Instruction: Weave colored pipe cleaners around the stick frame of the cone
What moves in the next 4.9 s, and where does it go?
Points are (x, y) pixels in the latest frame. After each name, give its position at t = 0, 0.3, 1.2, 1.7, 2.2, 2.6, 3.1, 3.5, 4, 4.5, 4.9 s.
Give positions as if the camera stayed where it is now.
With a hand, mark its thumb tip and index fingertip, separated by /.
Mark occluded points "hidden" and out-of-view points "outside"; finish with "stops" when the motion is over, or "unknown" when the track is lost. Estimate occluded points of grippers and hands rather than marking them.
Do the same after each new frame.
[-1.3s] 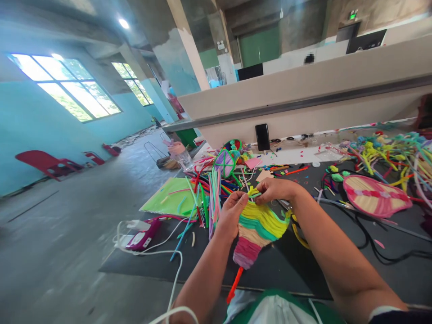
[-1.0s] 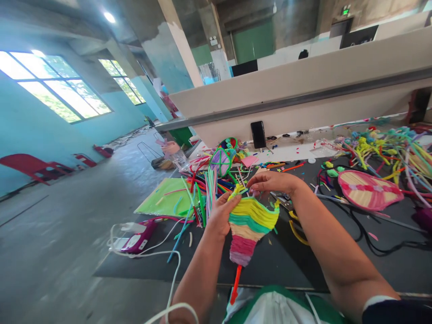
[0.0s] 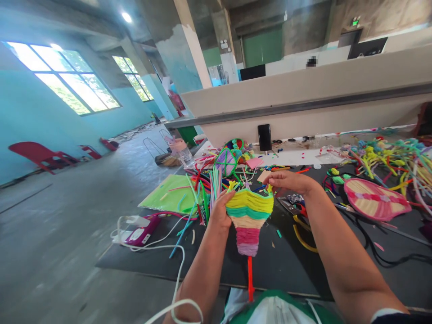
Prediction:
striped woven pipe cleaner cone with orange handle: (249, 219) (249, 217) (250, 218) (257, 219) (265, 226) (268, 230) stops
left hand: (235, 192)/(234, 188) (234, 192)/(234, 190) (234, 192)/(238, 191) (241, 194)/(247, 196) (249, 202)/(251, 203) (250, 204)/(253, 209) (247, 211)/(249, 211) (214, 201)/(214, 204) (213, 204)/(214, 207) (218, 203)/(216, 207) (197, 201)/(196, 202)
right hand: (268, 183)/(264, 185) (265, 192)/(267, 194) (262, 191)/(262, 190) (270, 195)/(271, 195) (283, 199)/(281, 204) (283, 199)/(282, 203) (285, 196)/(282, 194) (286, 192)/(284, 187) stops

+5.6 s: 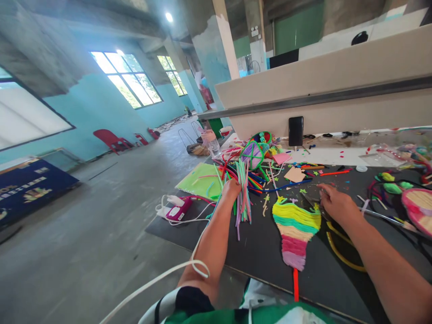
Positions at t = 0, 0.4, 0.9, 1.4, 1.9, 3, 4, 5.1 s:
striped woven pipe cleaner cone with orange handle: (296, 230) (296, 230) (296, 230) (296, 230) (296, 230) (296, 233) (268, 210) (266, 214)
mint green pipe cleaner: hidden hidden (214, 176) (333, 192) (309, 199) outside (359, 166) (368, 224)
left hand: (241, 186)/(240, 187) (241, 178)/(238, 182) (234, 171)/(234, 171) (290, 190)/(296, 189) (275, 194)/(276, 192) (286, 201)/(294, 197) (263, 186)/(267, 184) (263, 187)/(264, 183)
right hand: (322, 193)/(318, 187) (320, 194)/(317, 187) (320, 195)/(316, 187) (326, 192)/(317, 184) (310, 204)/(303, 198) outside (431, 168)/(410, 175) (411, 180)/(404, 188)

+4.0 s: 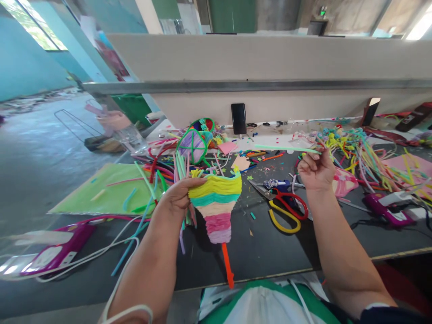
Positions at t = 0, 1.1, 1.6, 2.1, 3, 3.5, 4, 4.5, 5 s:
striped woven pipe cleaner cone with orange handle: (216, 206) (214, 210) (214, 215) (218, 210) (227, 209) (231, 211) (231, 213) (232, 215) (232, 217)
mint green pipe cleaner: (289, 149) (297, 197) (295, 194) (293, 191) (296, 176) (286, 179) (276, 181) (267, 186) (263, 188)
left hand: (206, 182)/(211, 178) (206, 183)/(208, 178) (211, 182)/(209, 180) (213, 180)/(214, 180) (216, 179)/(221, 176) (218, 182)/(223, 177) (220, 185)/(222, 179) (221, 187)/(221, 171) (224, 187)/(223, 184)
right hand: (329, 146)/(318, 153) (319, 157)/(316, 164) unknown

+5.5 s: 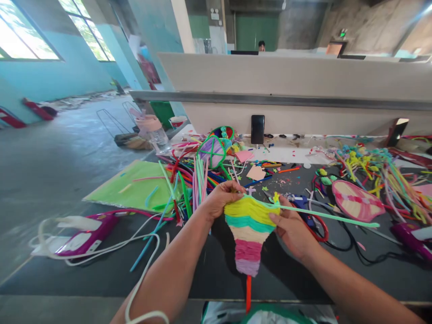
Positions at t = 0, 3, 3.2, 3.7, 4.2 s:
striped woven pipe cleaner cone with orange handle: (250, 231) (260, 234) (261, 237) stops
mint green pipe cleaner: (307, 212) (234, 185) (251, 191) (266, 204) (267, 204)
left hand: (245, 196)/(241, 192) (255, 196)/(255, 190) (255, 205)/(257, 184) (254, 211)/(259, 204) (256, 207)/(259, 203)
right hand: (270, 215)/(273, 193) (236, 190)/(238, 193) (249, 181)/(253, 191) (280, 185)/(272, 194) (278, 188)/(273, 196)

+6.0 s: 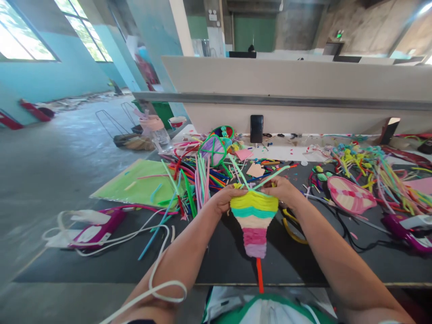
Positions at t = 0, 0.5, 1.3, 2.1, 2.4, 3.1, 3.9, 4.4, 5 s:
striped woven pipe cleaner cone with orange handle: (254, 221) (256, 221) (258, 224) (258, 226) stops
mint green pipe cleaner: (252, 190) (255, 192) (255, 191) (255, 189) (257, 191) (258, 194) stops
left hand: (249, 193)/(249, 190) (253, 194)/(254, 192) (255, 196)/(255, 193) (255, 194)/(254, 195) (256, 194)/(255, 192) (256, 196)/(258, 195) (255, 194)/(256, 198) (254, 196)/(256, 196) (251, 192)/(253, 185)
right hand: (261, 191)/(261, 185) (261, 189)/(259, 192) (259, 190)/(256, 191) (255, 193)/(256, 193) (259, 193)/(257, 192) (263, 193)/(264, 197) (265, 194)/(262, 195) (263, 192)/(266, 194) (253, 201)/(252, 198)

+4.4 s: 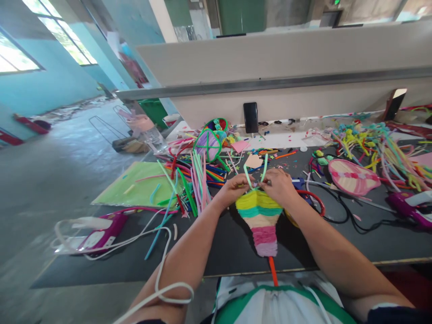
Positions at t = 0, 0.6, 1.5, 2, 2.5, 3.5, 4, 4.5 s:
striped woven pipe cleaner cone with orange handle: (261, 219) (259, 220) (260, 221) (257, 228) (258, 227) (274, 189) (271, 193) (254, 189)
mint green pipe cleaner: (256, 187) (257, 185) (252, 185) (247, 191) (245, 194) (277, 157) (267, 159) (243, 160)
left hand: (251, 188)/(253, 188) (248, 184)/(250, 177) (241, 167)/(243, 170) (232, 192)/(236, 189) (228, 195)/(234, 197) (268, 166)/(271, 160) (262, 169)/(267, 161) (242, 169)/(245, 163)
right hand: (261, 183)/(264, 185) (251, 193)/(250, 190) (254, 187)/(254, 187) (257, 188)/(255, 189) (259, 187)/(256, 187) (294, 158)/(293, 160) (290, 161)/(293, 156) (277, 165)/(270, 159)

